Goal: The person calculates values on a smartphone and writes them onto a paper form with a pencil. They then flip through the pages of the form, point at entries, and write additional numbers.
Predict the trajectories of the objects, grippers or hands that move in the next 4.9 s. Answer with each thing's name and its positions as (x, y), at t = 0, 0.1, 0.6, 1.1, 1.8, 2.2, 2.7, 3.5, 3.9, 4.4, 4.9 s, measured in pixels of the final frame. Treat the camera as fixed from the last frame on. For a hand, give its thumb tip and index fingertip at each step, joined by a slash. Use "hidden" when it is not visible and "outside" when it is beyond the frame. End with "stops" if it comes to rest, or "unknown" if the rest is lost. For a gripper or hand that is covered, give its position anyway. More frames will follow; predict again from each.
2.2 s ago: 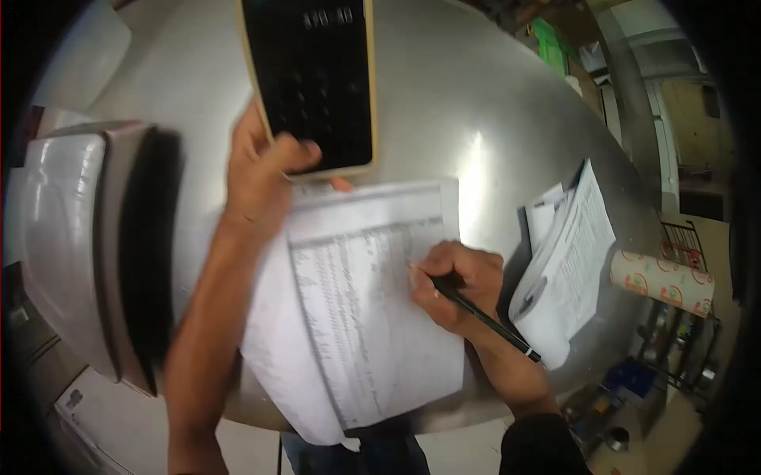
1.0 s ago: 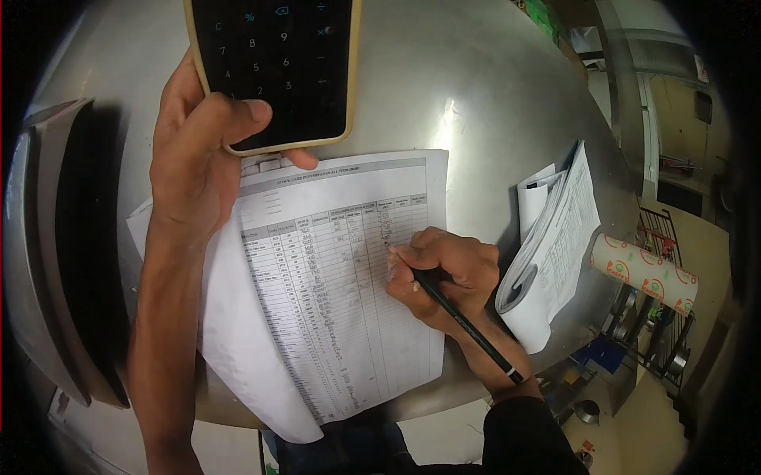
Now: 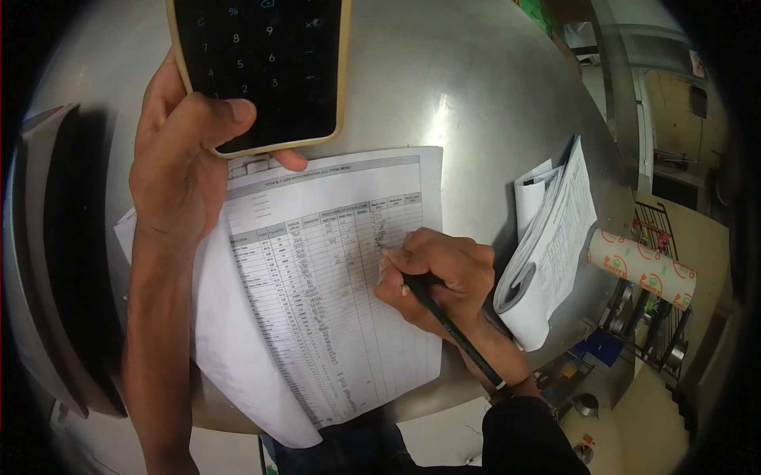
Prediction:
smartphone in yellow case: (259, 47) (259, 42) (261, 25) (262, 39) (262, 72) (262, 72) (265, 61) (258, 8) (260, 4) (252, 13) (253, 11)
dark green pencil: (446, 323) (453, 319) (450, 321) (449, 321) (444, 319) (446, 315) (464, 307) stops
left hand: (233, 117)/(260, 44) (233, 117)/(264, 47) (244, 118)/(270, 37) (246, 117)/(270, 44) (216, 112)/(252, 53) (211, 111)/(246, 47) (218, 107)/(267, 47) (218, 91)/(270, 22) (255, 118)/(271, 29) (298, 82)/(283, 57) (228, 98)/(262, 41)
right hand: (380, 259)/(413, 276) (384, 257)/(418, 276) (381, 255)/(416, 272) (389, 254)/(421, 273) (382, 260)/(413, 272) (387, 257)/(416, 271) (404, 263)/(411, 260) (393, 266)/(417, 271) stops

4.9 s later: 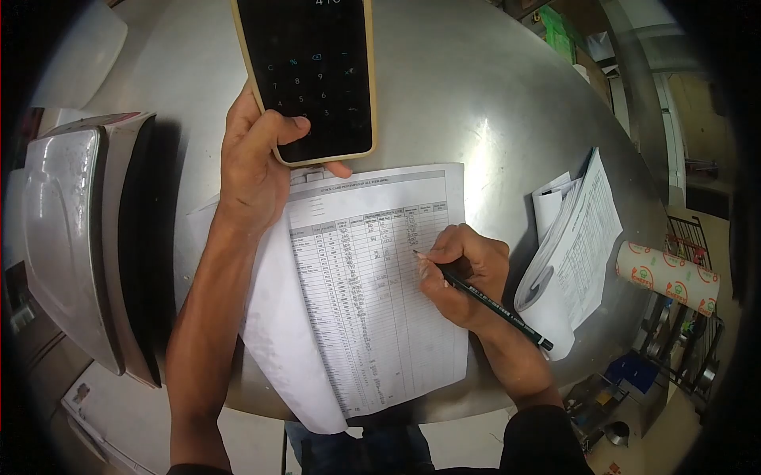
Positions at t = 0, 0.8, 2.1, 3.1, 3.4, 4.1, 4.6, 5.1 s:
smartphone in yellow case: (309, 59) (303, 50) (301, 49) (322, 55) (318, 54) (318, 95) (318, 95) (327, 67)
dark green pencil: (484, 299) (484, 299) (484, 298) (475, 308) (474, 306) (463, 307) (458, 310) (467, 309)
left hand: (297, 123)/(316, 80) (305, 98)/(320, 61) (302, 137)/(315, 68) (323, 130)/(321, 71) (328, 128)/(323, 69) (291, 133)/(306, 86) (291, 136)/(307, 88) (327, 130)/(324, 77)

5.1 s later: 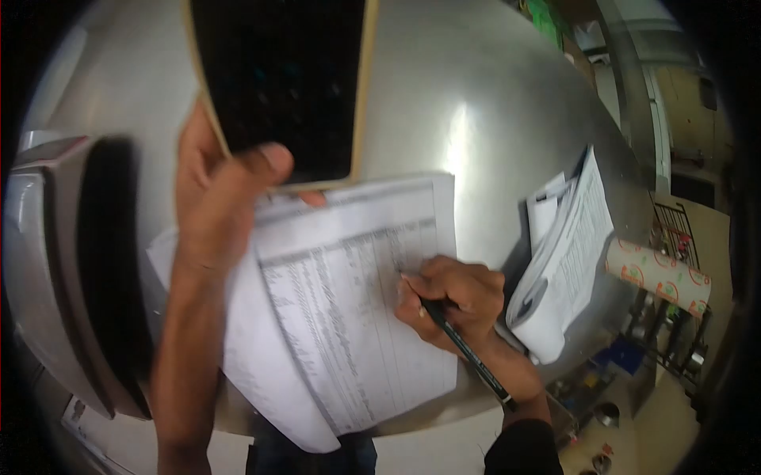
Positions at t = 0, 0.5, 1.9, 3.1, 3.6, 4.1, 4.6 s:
smartphone in yellow case: (283, 65) (280, 49) (273, 46) (280, 97) (278, 50) (278, 85) (275, 96)
left hand: (284, 152)/(281, 77) (284, 156)/(278, 69) (282, 150)/(282, 70) (256, 154)/(275, 87) (285, 159)/(287, 70) (276, 158)/(284, 87) (247, 152)/(266, 87)

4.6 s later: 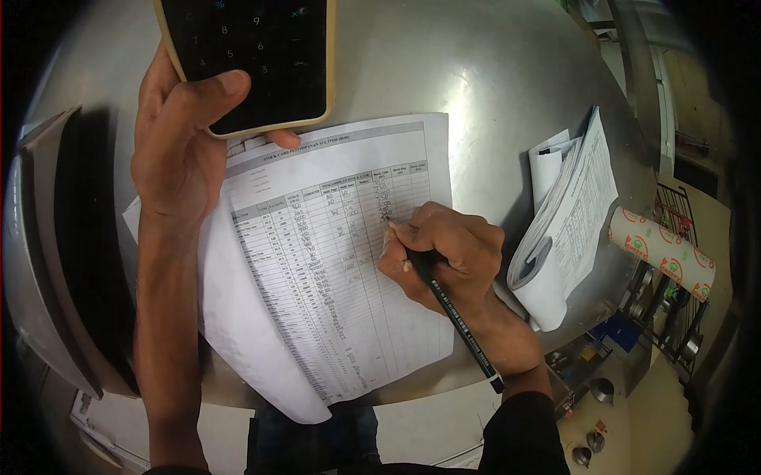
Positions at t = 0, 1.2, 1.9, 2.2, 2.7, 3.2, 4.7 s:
smartphone in yellow case: (246, 36) (246, 22) outside outside outside outside (231, 42)
left hand: (213, 91)/(239, 31) (226, 67)/(260, 21) (207, 71)/(250, 10) (225, 75)/(253, 10) (256, 54)/(254, 16) (247, 48)/(249, 5) (123, 108)/(197, 51)
right hand: (387, 236)/(416, 243) (395, 235)/(432, 256) (391, 238)/(430, 255) (391, 239)/(433, 259) (391, 239)/(432, 257) (390, 240)/(437, 258) (390, 234)/(427, 255)

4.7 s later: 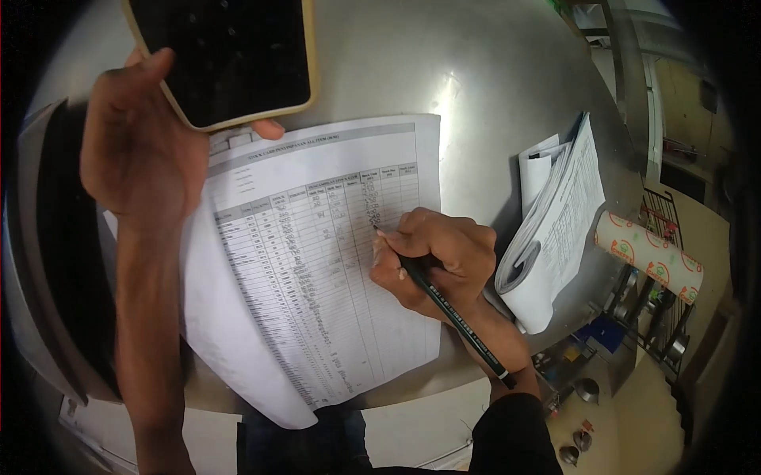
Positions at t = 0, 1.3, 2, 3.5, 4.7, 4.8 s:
smartphone in yellow case: (224, 33) (227, 45) (233, 50) (237, 69) (247, 68) (247, 68)
dark green pencil: (445, 306) (434, 302) (452, 294) (437, 310) (428, 309) (428, 309)
left hand: (109, 100)/(188, 41) (90, 122)/(168, 55) (92, 117)/(178, 56) (96, 121)/(151, 77) (85, 119)/(153, 43) (87, 116)/(149, 39)
right hand: (379, 237)/(417, 258) (380, 239)/(409, 258) (401, 244)/(401, 242) (377, 248)/(400, 254) (378, 244)/(404, 261) (375, 244)/(404, 261)

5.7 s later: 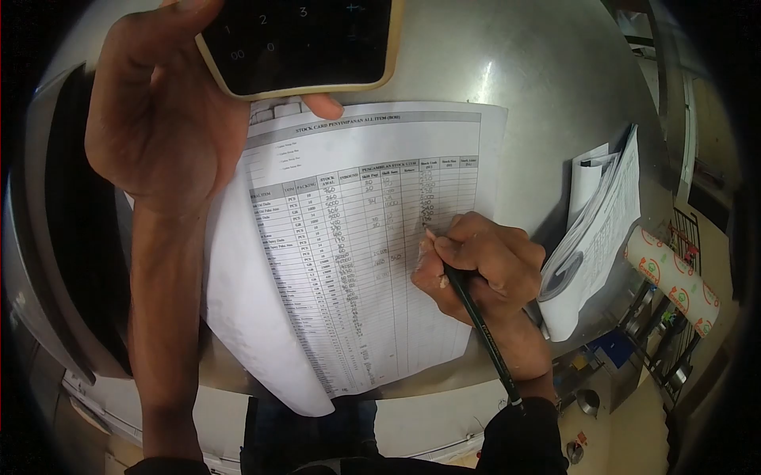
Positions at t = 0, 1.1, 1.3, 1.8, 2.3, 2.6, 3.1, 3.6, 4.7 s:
dark green pencil: (474, 316) (479, 319) (480, 322) (476, 321) (476, 323) (505, 301) (493, 322) (481, 319) (479, 320)
left hand: (128, 63)/(247, 4) (109, 75)/(241, 2) (113, 70)/(227, 3) (109, 72)/outside (118, 63)/(240, 1) (111, 82)/(197, 9) (114, 72)/(198, 14) (121, 59)/outside (106, 65)/outside
right hand: (428, 238)/(454, 261) (432, 238)/(462, 265) (431, 244)/(462, 270) (420, 251)/(455, 267) (425, 248)/(455, 263) (444, 245)/(465, 245) (435, 271)/(453, 267) (430, 250)/(464, 277) (425, 256)/(450, 266)

